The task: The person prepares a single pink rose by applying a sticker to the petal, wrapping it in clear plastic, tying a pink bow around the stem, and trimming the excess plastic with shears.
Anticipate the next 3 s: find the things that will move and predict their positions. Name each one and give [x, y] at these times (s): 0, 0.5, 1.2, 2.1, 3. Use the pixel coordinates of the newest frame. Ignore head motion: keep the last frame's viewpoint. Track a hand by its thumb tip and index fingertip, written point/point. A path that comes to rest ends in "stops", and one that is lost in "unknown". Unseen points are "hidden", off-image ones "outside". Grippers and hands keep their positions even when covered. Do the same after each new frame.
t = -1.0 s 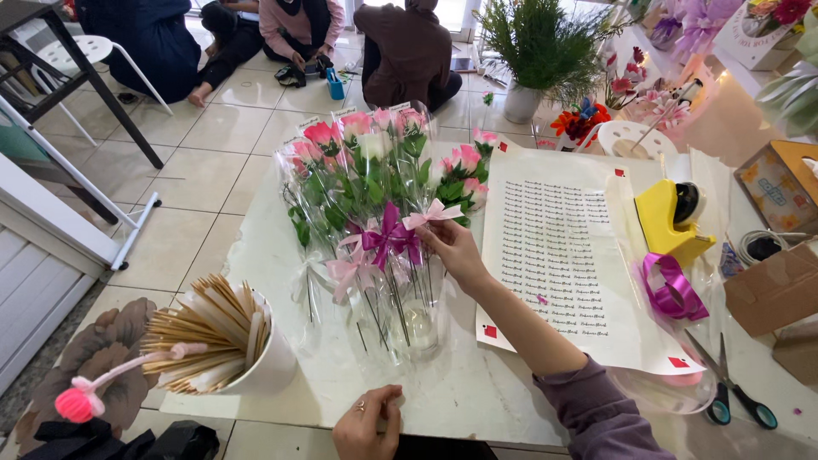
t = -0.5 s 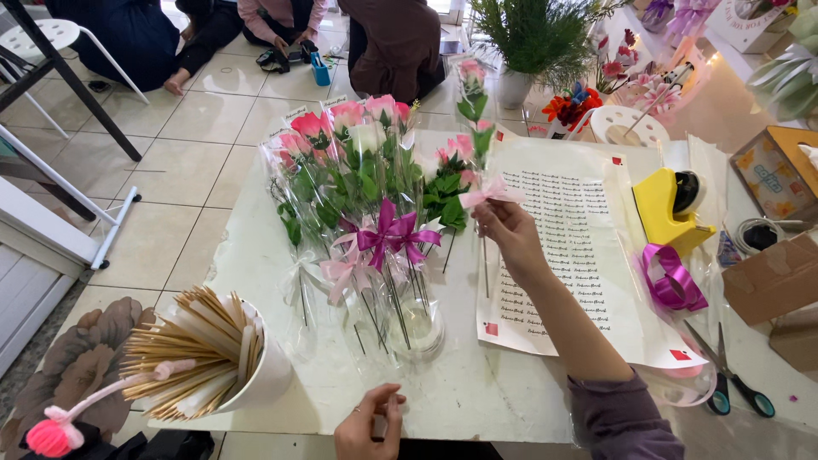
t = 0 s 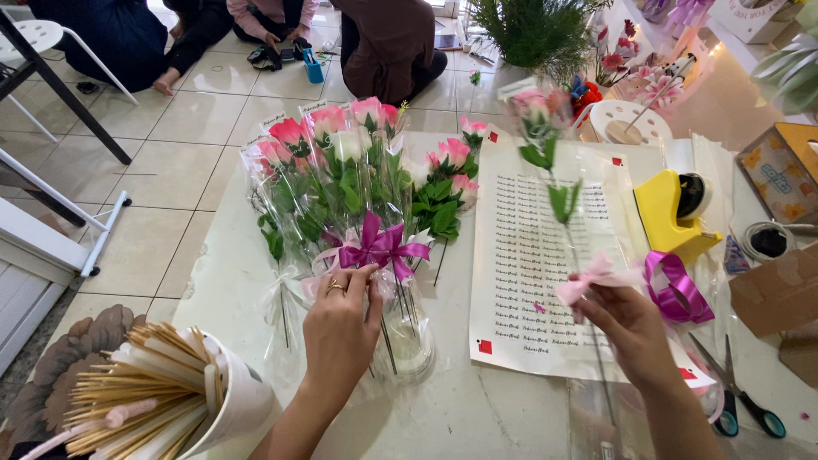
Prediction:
plastic-wrapped pink rose with light pink bow: [571, 243] [663, 245] [627, 249] [598, 256] [568, 246]
left hand: [375, 289]/[372, 268] [386, 274]/[382, 256] stops
right hand: [584, 306]/[579, 281] [662, 313]/[661, 299] [629, 311]/[628, 289] [604, 314]/[603, 290] [578, 304]/[574, 287]

